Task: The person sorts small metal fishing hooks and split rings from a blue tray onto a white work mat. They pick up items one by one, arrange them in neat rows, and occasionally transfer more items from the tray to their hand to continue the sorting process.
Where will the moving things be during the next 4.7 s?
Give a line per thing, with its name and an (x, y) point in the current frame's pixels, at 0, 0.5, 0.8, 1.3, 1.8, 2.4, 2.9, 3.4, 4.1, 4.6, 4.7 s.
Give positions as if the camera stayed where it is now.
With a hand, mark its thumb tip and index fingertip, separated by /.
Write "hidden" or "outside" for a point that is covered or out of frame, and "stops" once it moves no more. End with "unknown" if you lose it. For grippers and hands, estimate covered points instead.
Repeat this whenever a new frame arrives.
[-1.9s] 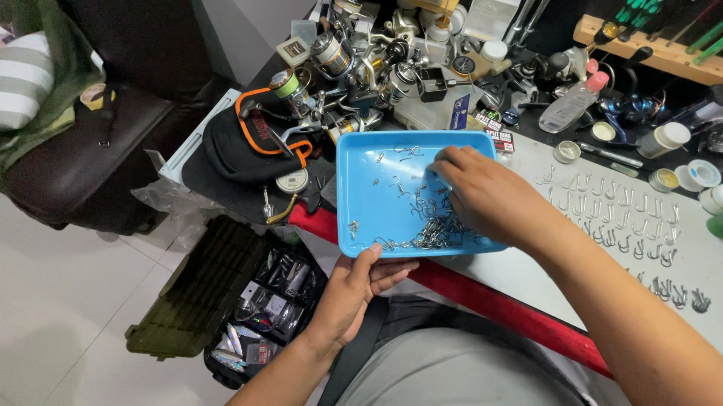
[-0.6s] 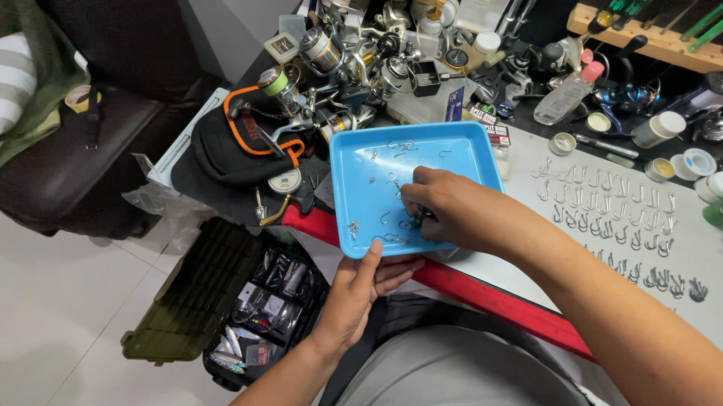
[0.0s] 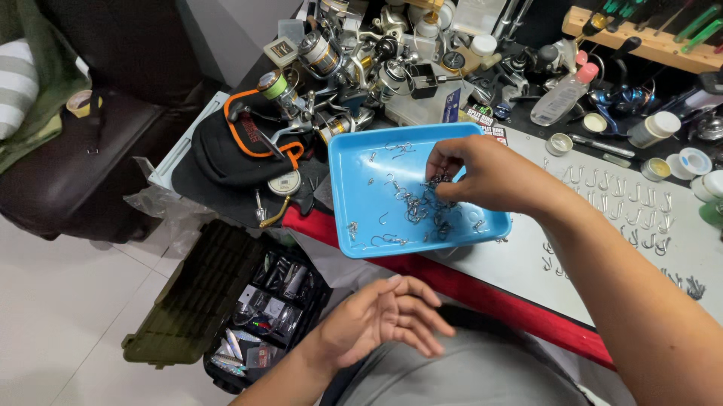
bunch of metal fishing hooks: (439, 180) (466, 158) (507, 262) (568, 363) (572, 361) (555, 344) (555, 342) (561, 340) stops
dark steel fishing hook: hidden hidden hidden hidden hidden hidden (633, 320) outside (684, 248) hidden hidden
left hand: (400, 278)/(434, 309) (447, 193)/(501, 191) (512, 241)/(519, 249) (590, 334)/(633, 354) (594, 327)/(616, 346) (570, 313)/(595, 332) (574, 309)/(615, 326) (584, 312)/(630, 328) (592, 317)/(636, 333) stops
right hand: (444, 191)/(430, 183) (481, 168)/(460, 160) (508, 282)/(511, 264) (624, 378)/(597, 353) (602, 375)/(601, 357) (583, 363)/(615, 361) (634, 330)/(638, 324) outside (699, 250)/(697, 246) (682, 262)/(682, 264) (651, 311)/(650, 304)

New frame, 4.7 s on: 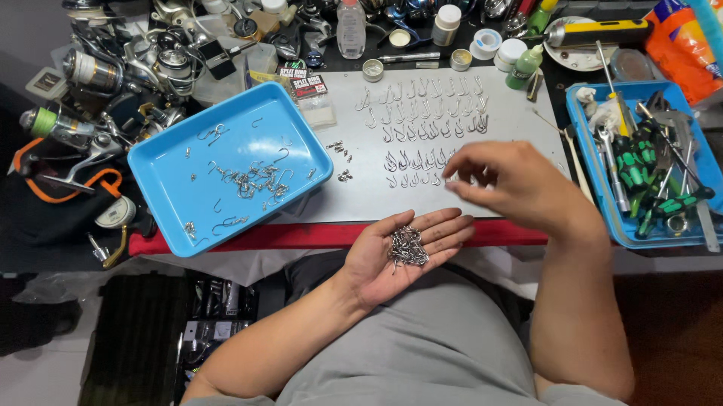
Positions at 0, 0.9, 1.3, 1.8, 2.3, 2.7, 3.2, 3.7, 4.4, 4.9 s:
small metal swivel: hidden (405, 212) (346, 172) hidden hidden hidden hidden hidden hidden hidden
silver fishing hook: hidden hidden hidden hidden hidden (420, 229) (493, 113) (484, 102) hidden hidden
left hand: (415, 216)/(457, 213) (405, 211)/(426, 210) (403, 211)/(435, 201) (406, 222)/(438, 198) (403, 208)/(431, 203) (408, 210)/(439, 210) (408, 213)/(450, 209) (402, 212)/(445, 205) (400, 209)/(439, 217) (405, 207)/(441, 222)
right hand: (450, 188)/(448, 182) (404, 208)/(410, 206) (355, 168)/(353, 170) (417, 195)/(413, 194) (410, 236)/(423, 234) (423, 233)/(441, 233) (501, 109)/(500, 108) (501, 99)/(500, 98) (412, 244)/(409, 237) (409, 245)/(414, 242)

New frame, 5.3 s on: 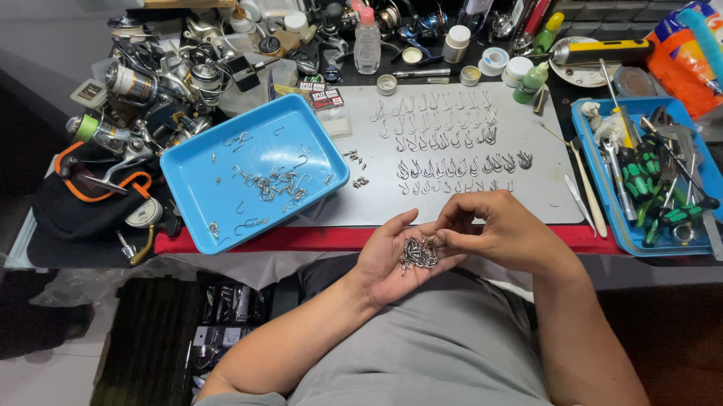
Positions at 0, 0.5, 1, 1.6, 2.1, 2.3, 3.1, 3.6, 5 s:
silver fishing hook: (433, 239) (441, 238) (432, 229) (465, 140) (474, 110) (474, 108) hidden hidden hidden
right hand: (437, 239)/(439, 237) (444, 242)/(459, 243) (429, 234)/(445, 229) (469, 144)/(470, 138) (479, 106)/(479, 112) (480, 105)/(488, 106) (446, 227)/(440, 218) (441, 260)/(442, 241) (432, 239)/(428, 232)

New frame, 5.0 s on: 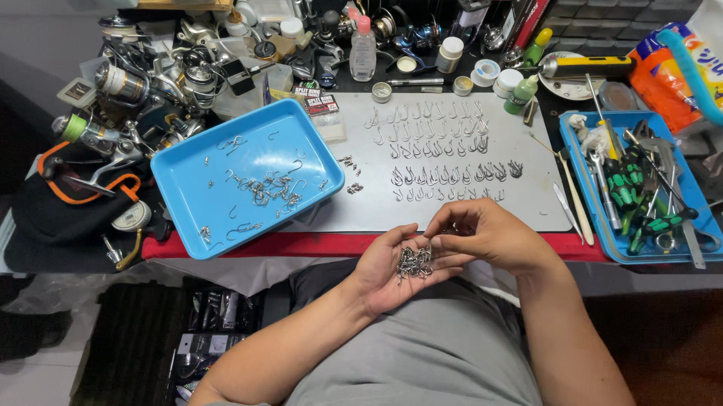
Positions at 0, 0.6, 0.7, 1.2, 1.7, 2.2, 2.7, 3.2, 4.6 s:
silver fishing hook: hidden hidden hidden hidden hidden (435, 261) (447, 237) (443, 244) (458, 128)
left hand: (414, 225)/(448, 238) (417, 225)/(454, 240) (416, 226)/(453, 240) (413, 227)/(451, 240) (412, 224)/(449, 237) (415, 226)/(446, 238) (436, 241)/(470, 251) (437, 243)/(467, 250) (427, 237)/(465, 243)
right hand: (427, 246)/(424, 239) (435, 260)/(431, 254) (435, 260)/(431, 255) (433, 261)/(428, 255) (430, 262)/(425, 257) (438, 260)/(436, 261) (457, 229)/(449, 228) (459, 241)/(452, 239) (472, 124)/(468, 128)

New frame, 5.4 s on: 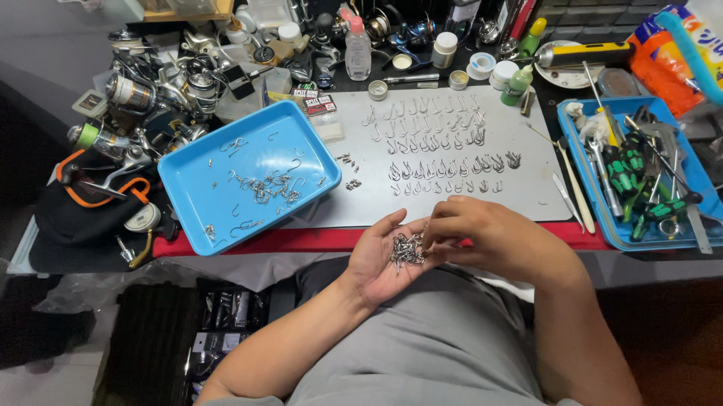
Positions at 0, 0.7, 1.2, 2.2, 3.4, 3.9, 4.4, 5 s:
dark steel fishing hook: hidden hidden (434, 236) (525, 169) hidden hidden hidden hidden
dark steel fishing hook: hidden hidden hidden hidden hidden hidden (429, 238) (526, 142)
right hand: (437, 256)/(435, 250) (426, 252)/(436, 251) (439, 233)/(443, 237) (540, 169)/(528, 164) (468, 204)/(466, 194) (421, 244)/(430, 236) (432, 236)/(434, 235) (536, 146)/(526, 136)

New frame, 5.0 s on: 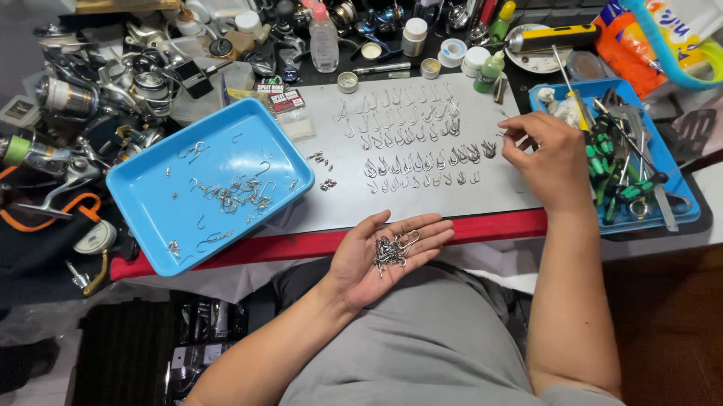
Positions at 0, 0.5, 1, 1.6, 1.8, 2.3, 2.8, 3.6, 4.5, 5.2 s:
dark steel fishing hook: (500, 133) (491, 148) hidden hidden hidden hidden hidden hidden hidden hidden
silver fishing hook: hidden hidden hidden hidden hidden hidden (403, 243) (432, 126) (418, 115) hidden
left hand: (391, 214)/(437, 218) (383, 213)/(434, 214) (387, 210)/(428, 215) (381, 206)/(416, 222) (383, 208)/(414, 226) (383, 203)/(414, 224) (386, 209)/(418, 225) (387, 213)/(437, 219) (383, 211)/(436, 215) (386, 210)/(432, 220)
right hand: (510, 136)/(500, 126) (504, 153)/(499, 144) (413, 247)/(416, 238) (407, 254)/(413, 244) (405, 253)/(407, 242) (404, 253)/(412, 245) (405, 248)/(412, 244) (438, 134)/(434, 122) (425, 122)/(421, 112) (416, 246)/(420, 238)

